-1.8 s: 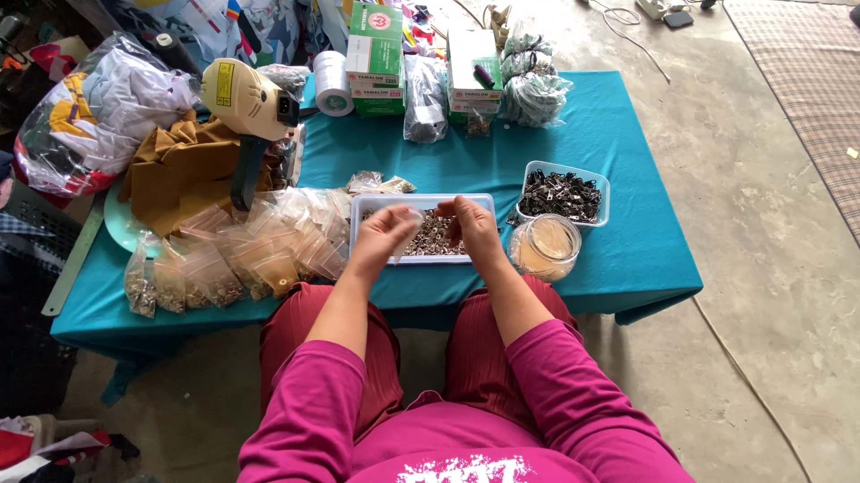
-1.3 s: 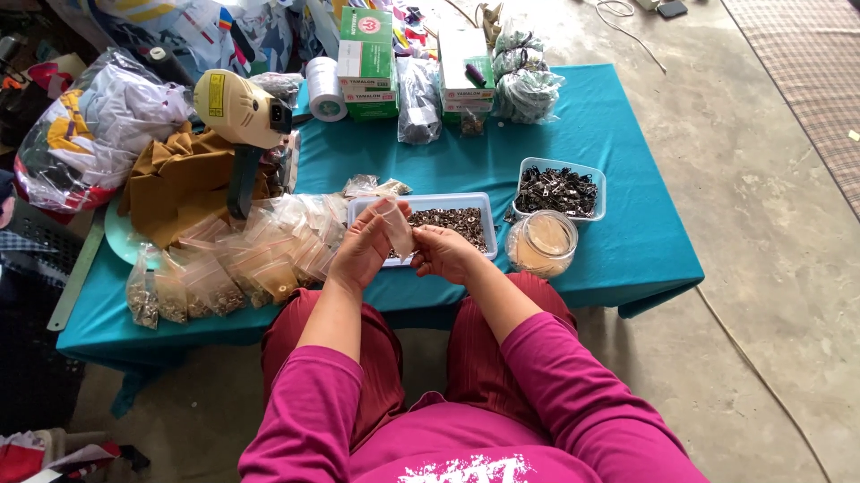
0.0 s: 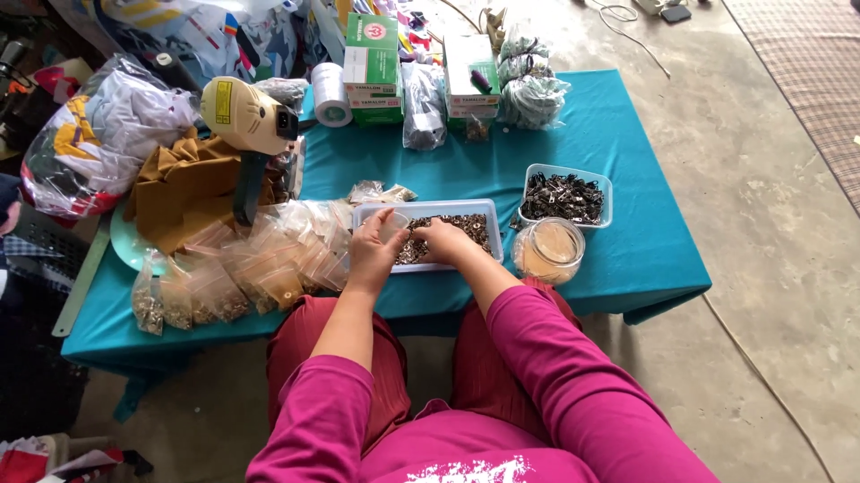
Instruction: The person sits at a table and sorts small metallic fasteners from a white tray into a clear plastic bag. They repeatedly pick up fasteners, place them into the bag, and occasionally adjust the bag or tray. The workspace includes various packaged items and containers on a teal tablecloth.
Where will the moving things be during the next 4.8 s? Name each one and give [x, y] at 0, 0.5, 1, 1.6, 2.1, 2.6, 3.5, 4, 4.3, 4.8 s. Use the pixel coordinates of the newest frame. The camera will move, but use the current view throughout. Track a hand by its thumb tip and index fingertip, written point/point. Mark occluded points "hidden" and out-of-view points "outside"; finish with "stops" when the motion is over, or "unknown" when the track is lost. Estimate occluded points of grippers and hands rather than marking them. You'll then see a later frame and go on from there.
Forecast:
small clear plastic bag: [394, 225] [395, 229] [395, 230] [404, 235] stops
first handful of small metal fasteners: hidden hidden [437, 229] [432, 228] [424, 219] [431, 217] [428, 217] stops
left hand: [410, 232]/[394, 209] [409, 236]/[394, 212] [409, 238]/[396, 215] [417, 242]/[408, 221] stops
right hand: [420, 259]/[414, 240] [436, 254]/[427, 251] [438, 229]/[434, 215] [437, 228]/[431, 213] [426, 225]/[418, 208] [430, 224]/[420, 214] [425, 225]/[411, 217] [428, 230]/[411, 220] [424, 227]/[411, 219] [420, 225]/[409, 217]

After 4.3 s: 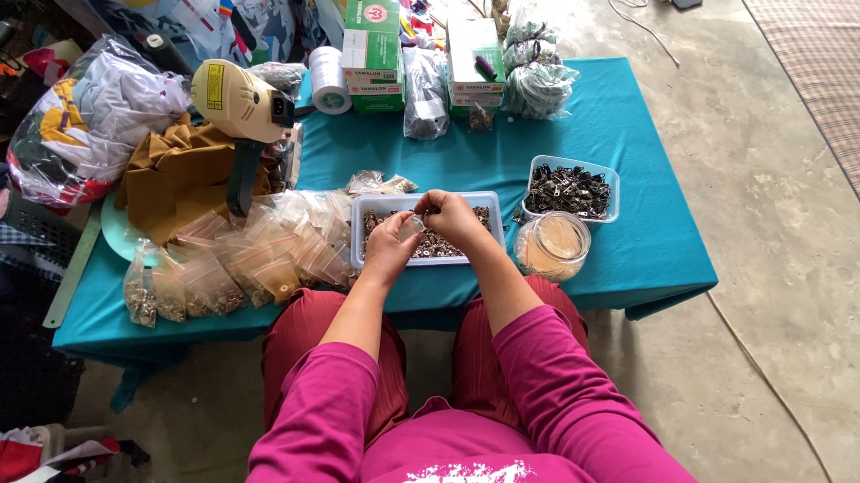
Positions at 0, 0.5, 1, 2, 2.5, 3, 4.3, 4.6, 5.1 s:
small clear plastic bag: [410, 228] [410, 227] [408, 226] [410, 225] [410, 226] [410, 224] [392, 213] stops
left hand: [421, 235]/[414, 215] [419, 234]/[413, 214] [422, 232]/[414, 213] [421, 231]/[413, 212] [421, 231]/[414, 212] [420, 231]/[413, 212] [405, 216]/[391, 198] stops
right hand: [427, 221]/[415, 212] [423, 219]/[412, 211] [424, 218]/[413, 201] [425, 216]/[412, 207] [425, 215]/[412, 207] [429, 211]/[408, 209] [421, 250]/[434, 238] [427, 251]/[432, 232] [424, 230]/[417, 217]

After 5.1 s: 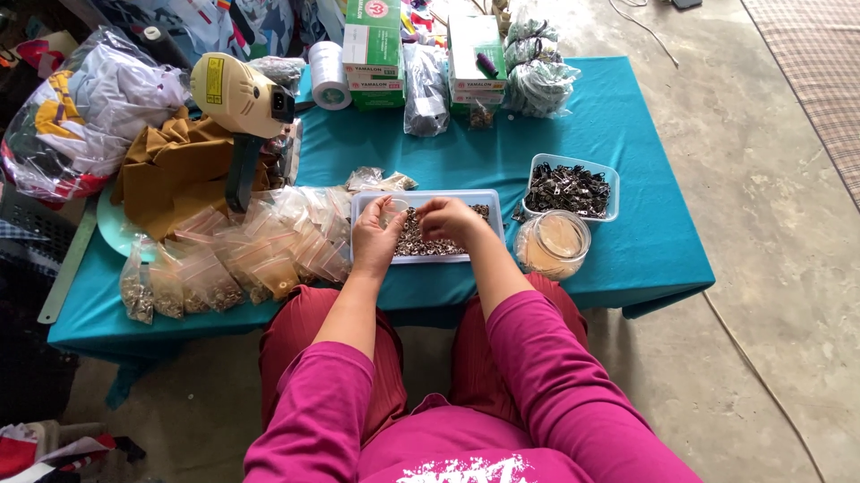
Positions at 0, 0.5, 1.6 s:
small clear plastic bag: [392, 212] [398, 213] [408, 220]
left hand: [406, 215]/[392, 196] [409, 218]/[397, 199] [422, 225]/[409, 204]
right hand: [423, 227]/[416, 213] [432, 200]/[431, 189] [422, 215]/[412, 201]

